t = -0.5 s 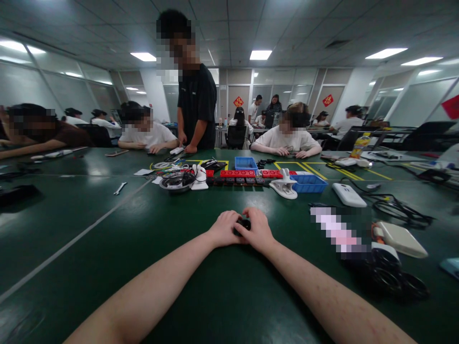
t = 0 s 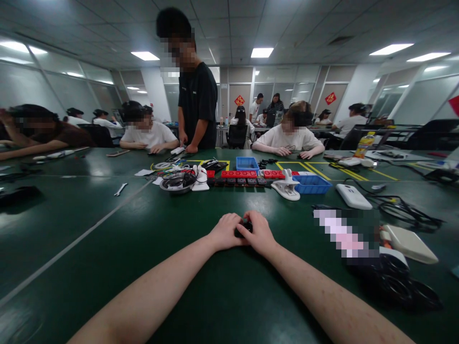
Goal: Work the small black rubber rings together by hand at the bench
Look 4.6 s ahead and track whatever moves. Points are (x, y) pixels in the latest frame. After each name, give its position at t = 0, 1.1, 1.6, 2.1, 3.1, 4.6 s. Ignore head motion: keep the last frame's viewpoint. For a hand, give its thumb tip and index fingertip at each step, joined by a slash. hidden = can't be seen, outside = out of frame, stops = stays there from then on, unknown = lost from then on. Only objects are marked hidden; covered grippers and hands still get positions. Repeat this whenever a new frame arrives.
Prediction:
left hand: (249, 243)/(244, 228) (251, 242)/(243, 225) (252, 243)/(245, 226) (244, 234)/(243, 225) (248, 238)/(241, 228) (251, 253)/(244, 229)

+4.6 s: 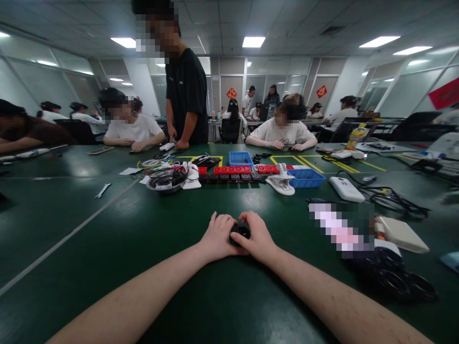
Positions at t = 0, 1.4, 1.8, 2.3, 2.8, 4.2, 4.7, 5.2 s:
black rubber ring: (242, 230) (241, 230) (240, 231) (232, 235) (239, 232) (240, 229) (240, 229) (231, 235)
left hand: (246, 254)/(239, 228) (245, 251)/(239, 225) (241, 245)/(238, 233) (236, 248)/(239, 240) (244, 252)/(240, 226) (243, 248)/(239, 226) (240, 243)/(238, 232) (236, 247)/(237, 240)
right hand: (232, 234)/(238, 222) (233, 232)/(239, 225) (234, 232)/(239, 228) (241, 240)/(237, 250) (239, 233)/(238, 224) (234, 233)/(237, 222) (236, 231)/(238, 226) (241, 242)/(234, 248)

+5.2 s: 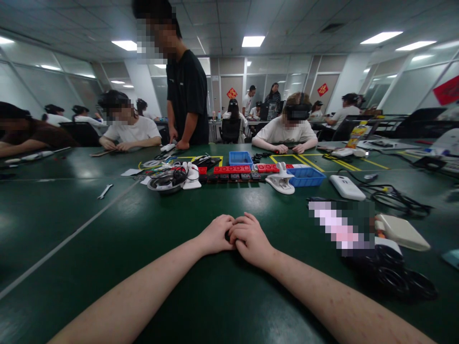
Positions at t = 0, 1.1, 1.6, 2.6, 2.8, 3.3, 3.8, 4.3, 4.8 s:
black rubber ring: (230, 233) (240, 229) (238, 231) (240, 229) (241, 228) (239, 231) (233, 235) (240, 231) (239, 232)
left hand: (236, 245)/(237, 238) (240, 242)/(235, 231) (235, 242)/(238, 232) (244, 247)/(239, 227) (241, 243)/(237, 228) (238, 245)/(241, 229) (238, 249)/(242, 236) (244, 249)/(237, 231) (238, 244)/(236, 235)
right hand: (240, 240)/(233, 246) (233, 231)/(239, 227) (235, 234)/(230, 228) (232, 230)/(238, 224) (233, 230)/(238, 226) (236, 233)/(231, 228) (239, 236)/(231, 240) (230, 234)/(238, 227) (235, 231)/(238, 228)

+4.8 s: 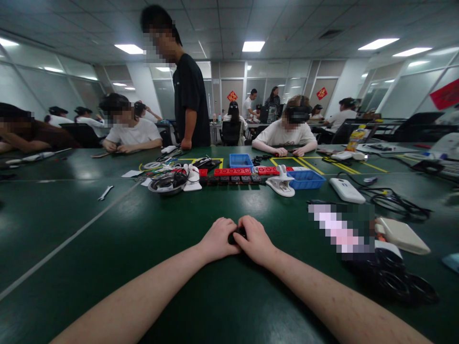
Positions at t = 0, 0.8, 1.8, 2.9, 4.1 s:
black rubber ring: (240, 234) (238, 237) (241, 232) (235, 235) (249, 220)
left hand: (239, 247)/(236, 238) (239, 251)/(239, 236) (242, 246)/(237, 236) (240, 250)/(241, 233) (235, 230)/(228, 223)
right hand: (236, 234)/(239, 231) (241, 243)/(230, 237) (235, 230)/(241, 229) (244, 235)/(238, 241) (241, 221)/(249, 215)

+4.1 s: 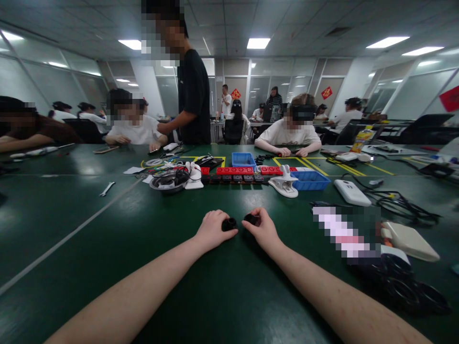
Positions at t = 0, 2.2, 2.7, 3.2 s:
black rubber ring: (252, 221) hidden hidden (417, 296)
black rubber ring with collar: (229, 225) (246, 226) stops
left hand: (237, 231)/(230, 223) (212, 247)/(216, 211) (212, 249)/(215, 211) unknown
right hand: (244, 221)/(252, 216) outside unknown

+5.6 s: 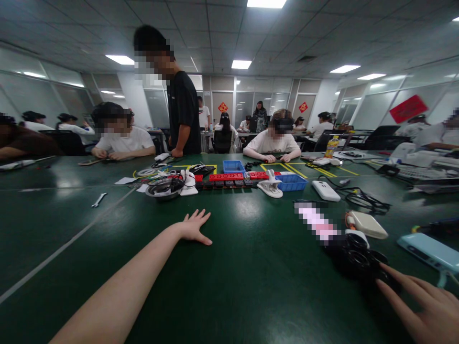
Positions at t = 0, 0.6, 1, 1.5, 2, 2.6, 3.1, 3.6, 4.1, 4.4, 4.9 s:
black rubber ring assembly: (356, 243) (356, 243) (353, 240) (341, 243) (267, 276) (218, 223) (223, 223) (223, 229) (225, 225) (225, 225) (220, 227)

